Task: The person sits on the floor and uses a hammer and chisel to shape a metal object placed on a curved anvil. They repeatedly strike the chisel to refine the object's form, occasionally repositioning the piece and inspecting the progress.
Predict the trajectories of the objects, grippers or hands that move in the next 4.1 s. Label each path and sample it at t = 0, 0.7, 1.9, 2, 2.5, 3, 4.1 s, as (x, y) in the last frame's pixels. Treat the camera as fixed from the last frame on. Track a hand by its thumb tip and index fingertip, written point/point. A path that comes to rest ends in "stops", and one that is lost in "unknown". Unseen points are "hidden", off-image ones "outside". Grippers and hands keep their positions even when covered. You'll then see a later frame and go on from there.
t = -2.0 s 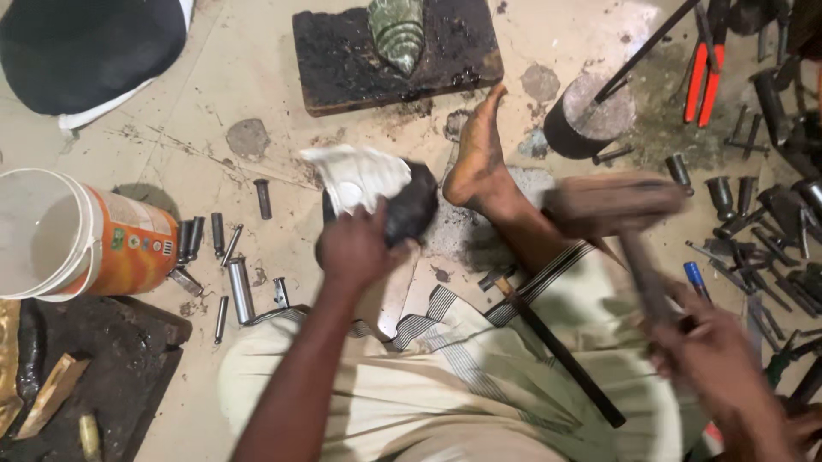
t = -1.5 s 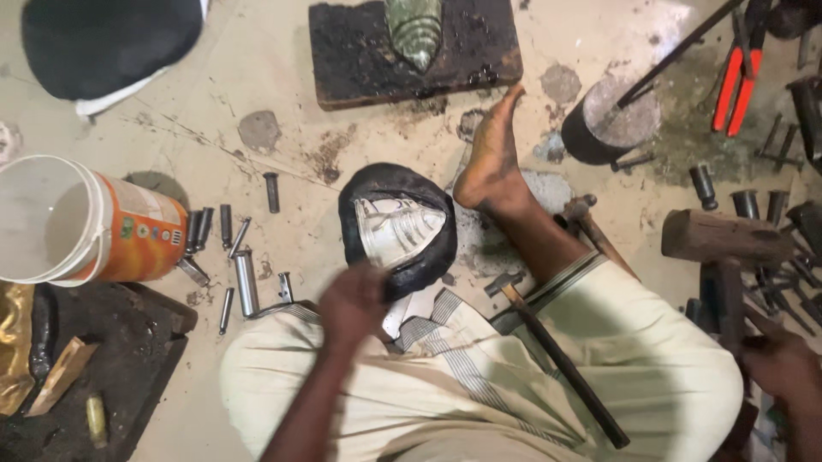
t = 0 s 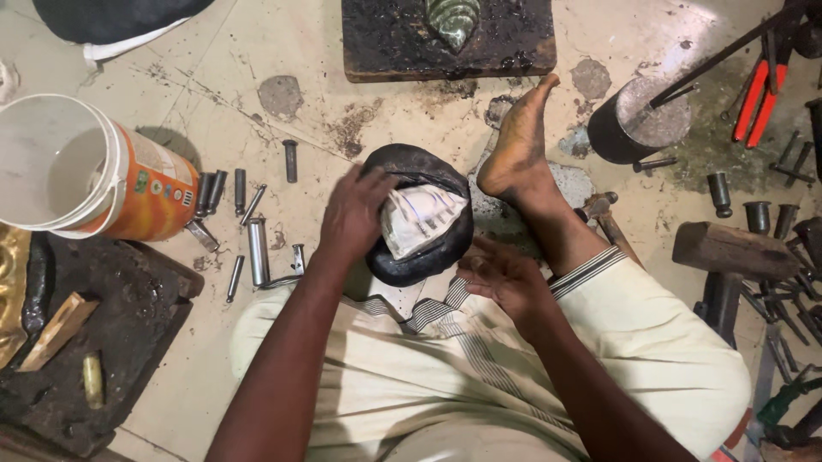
silver embossed conical metal piece: (419, 218) (384, 210) (456, 367) (460, 383) (467, 425) (488, 423) (476, 433)
black pitch mold: (416, 214) (386, 208) (400, 228) stops
left hand: (381, 198)/(390, 178) (348, 239)/(325, 209) (409, 341)/(442, 301) (412, 356)/(445, 315) (416, 379)/(440, 356) (403, 357)/(485, 364) (385, 357)/(468, 364)
right hand: (482, 264)/(473, 242) (394, 203)/(390, 157) (514, 351)/(488, 322) (516, 368)/(490, 335) (534, 403)/(512, 369) (530, 390)/(512, 363) (534, 408)/(506, 384)

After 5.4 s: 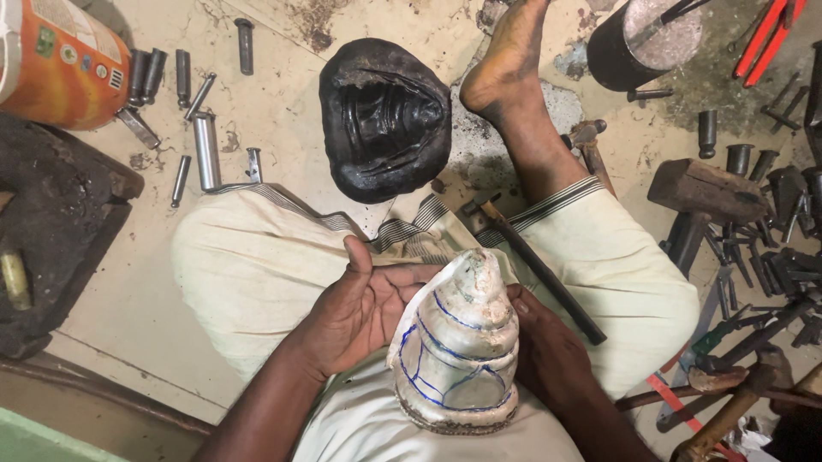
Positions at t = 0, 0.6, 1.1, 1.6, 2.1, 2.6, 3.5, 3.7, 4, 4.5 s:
silver embossed conical metal piece: (457, 344) (458, 339) (453, 330) (455, 330) (468, 323) (462, 312) (423, 319) (422, 319) (460, 298) (455, 247)
left hand: (352, 237)/(456, 277) (335, 234)/(440, 274) (340, 237)/(433, 273) (340, 238)/(437, 274) (339, 231)/(447, 262) (345, 231)/(439, 254) (363, 267)/(406, 248) (363, 267)/(399, 247) (398, 275)/(419, 237) (381, 232)/(402, 234)
right hand: (517, 305)/(487, 296) (526, 294)/(490, 289) (513, 300)/(475, 285) (513, 299)/(476, 284) (518, 292)/(496, 279) (521, 286)/(495, 267) (508, 319)/(480, 277) (502, 310)/(475, 270) (498, 273)/(476, 248) (476, 277)/(465, 258)

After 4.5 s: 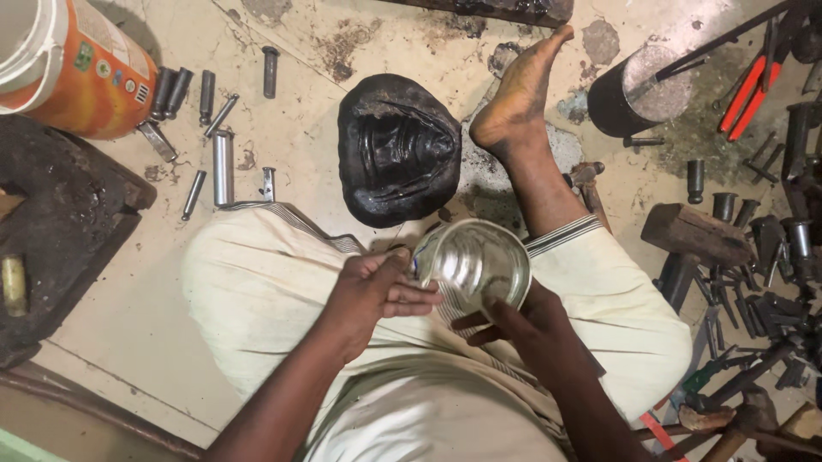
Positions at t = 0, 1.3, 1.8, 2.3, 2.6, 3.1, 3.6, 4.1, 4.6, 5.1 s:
silver embossed conical metal piece: (471, 269) (392, 147) (398, 150) (399, 169) (395, 169) (387, 161) (389, 165) (380, 163) (416, 203) (445, 263)
black pitch mold: (399, 150) (389, 143) (395, 147) (402, 168) (396, 171) (397, 169) (396, 168) (394, 167) (393, 149) (393, 149)
left hand: (401, 251)/(418, 253) (379, 188)/(381, 194) (389, 226)/(376, 181) (340, 204)/(356, 175) (359, 196)/(362, 181) (367, 192)/(363, 180) (359, 184)/(363, 172) (357, 170)/(343, 141) (381, 196)/(383, 161) (408, 238)/(408, 235)
right hand: (491, 300)/(479, 281) (414, 129)/(402, 93) (433, 142)/(427, 103) (431, 205)/(445, 171) (409, 169)/(436, 107) (391, 143)/(388, 110) (394, 156)/(398, 113) (419, 142)/(400, 107) (437, 200)/(437, 203) (506, 257)/(484, 241)

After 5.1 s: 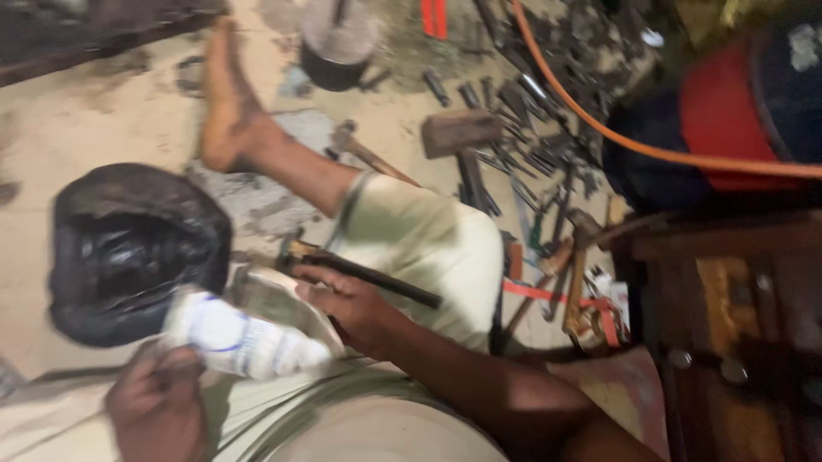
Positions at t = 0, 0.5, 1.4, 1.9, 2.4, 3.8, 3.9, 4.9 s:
silver embossed conical metal piece: (250, 334) (303, 281) (232, 367) (206, 415) (188, 431) (186, 378) (186, 378) (195, 383)
black pitch mold: (139, 253) (139, 253) (139, 253) (139, 253) (139, 253) (128, 258) (117, 261) (76, 276)
left hand: (190, 341)/(194, 334) (345, 363)/(335, 330) (158, 376)/(219, 320) (144, 387)/(180, 338) (135, 373)/(178, 339) (129, 406)/(67, 360) (128, 403)/(74, 354) (154, 337)/(151, 336)
right hand: (308, 284)/(288, 278) (373, 253)/(325, 254) (510, 180)/(508, 183) (214, 30)/(203, 32) (229, 23)/(206, 12) (227, 35)/(205, 30) (226, 39)/(205, 32) (215, 61)/(196, 41)

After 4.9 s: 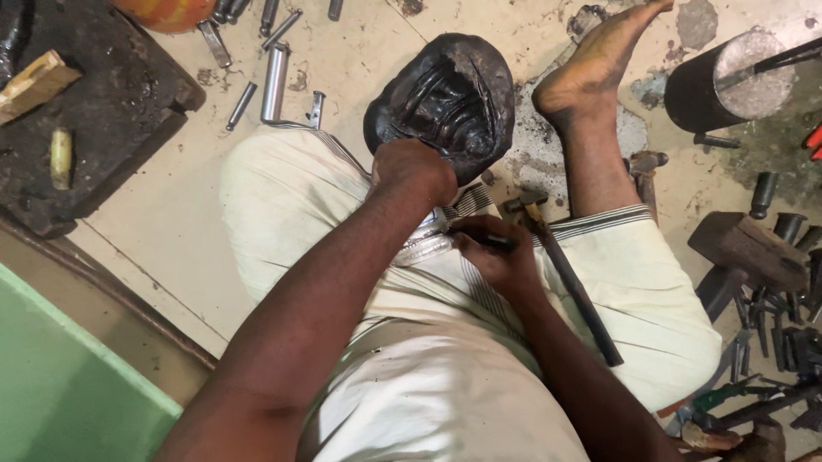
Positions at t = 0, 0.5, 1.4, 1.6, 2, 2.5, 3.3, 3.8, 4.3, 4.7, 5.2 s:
black marker pen: (485, 239) (476, 237) (467, 242) (466, 240) (474, 233) (465, 239) (464, 239) (467, 241) (488, 221) (477, 231) (482, 230)
left hand: (438, 186)/(426, 181) (437, 189)/(424, 183) (439, 188)/(412, 190) (438, 188)/(412, 189) (439, 180)/(425, 180) (439, 183)/(422, 184) (436, 185)/(411, 186) (432, 190)/(413, 191) (435, 190)/(412, 190) (433, 192)/(415, 191) (425, 199)/(409, 189)
right hand: (669, 27)/outside (645, 41)/(626, 12) (547, 118)/(539, 97) (537, 126)/(532, 107) (467, 207)/(477, 189) (445, 238)/(455, 223) (441, 247)/(456, 231) (441, 247)/(455, 232) (465, 222)/(463, 212) (453, 236)/(455, 220) (459, 231)/(457, 223)

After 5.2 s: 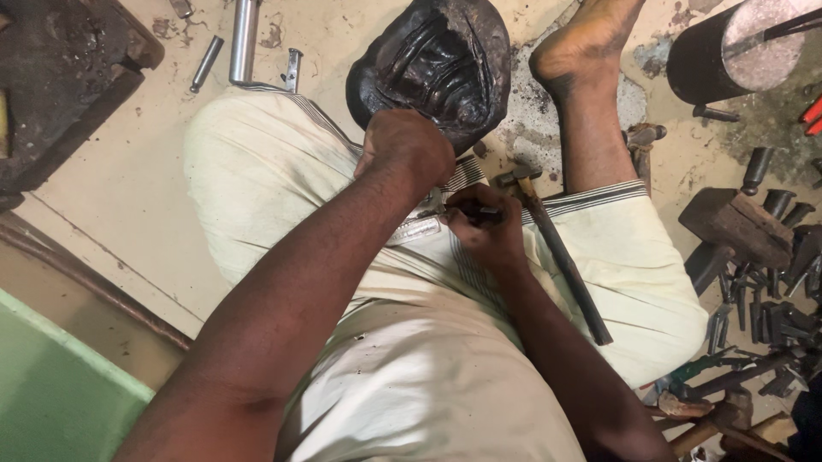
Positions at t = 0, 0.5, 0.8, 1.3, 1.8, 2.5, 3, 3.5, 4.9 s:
black marker pen: (473, 212) (472, 215) (472, 217) (473, 214) (450, 220) (456, 219) (474, 212) (481, 210) (464, 211)
left hand: (415, 178)/(397, 166) (421, 173)/(401, 169) (420, 173)/(401, 171) (419, 177)/(402, 170) (420, 176)/(404, 166) (420, 176)/(402, 171) (424, 176)/(401, 170) (417, 185)/(404, 169) (418, 160)/(407, 154)
right hand: (449, 213)/(447, 204) (445, 217)/(448, 213) (447, 219)/(448, 214) (445, 217)/(447, 205) (430, 227)/(441, 213) (434, 227)/(445, 210) (448, 215)/(447, 203) (457, 211)/(454, 198) (452, 216)/(449, 199)

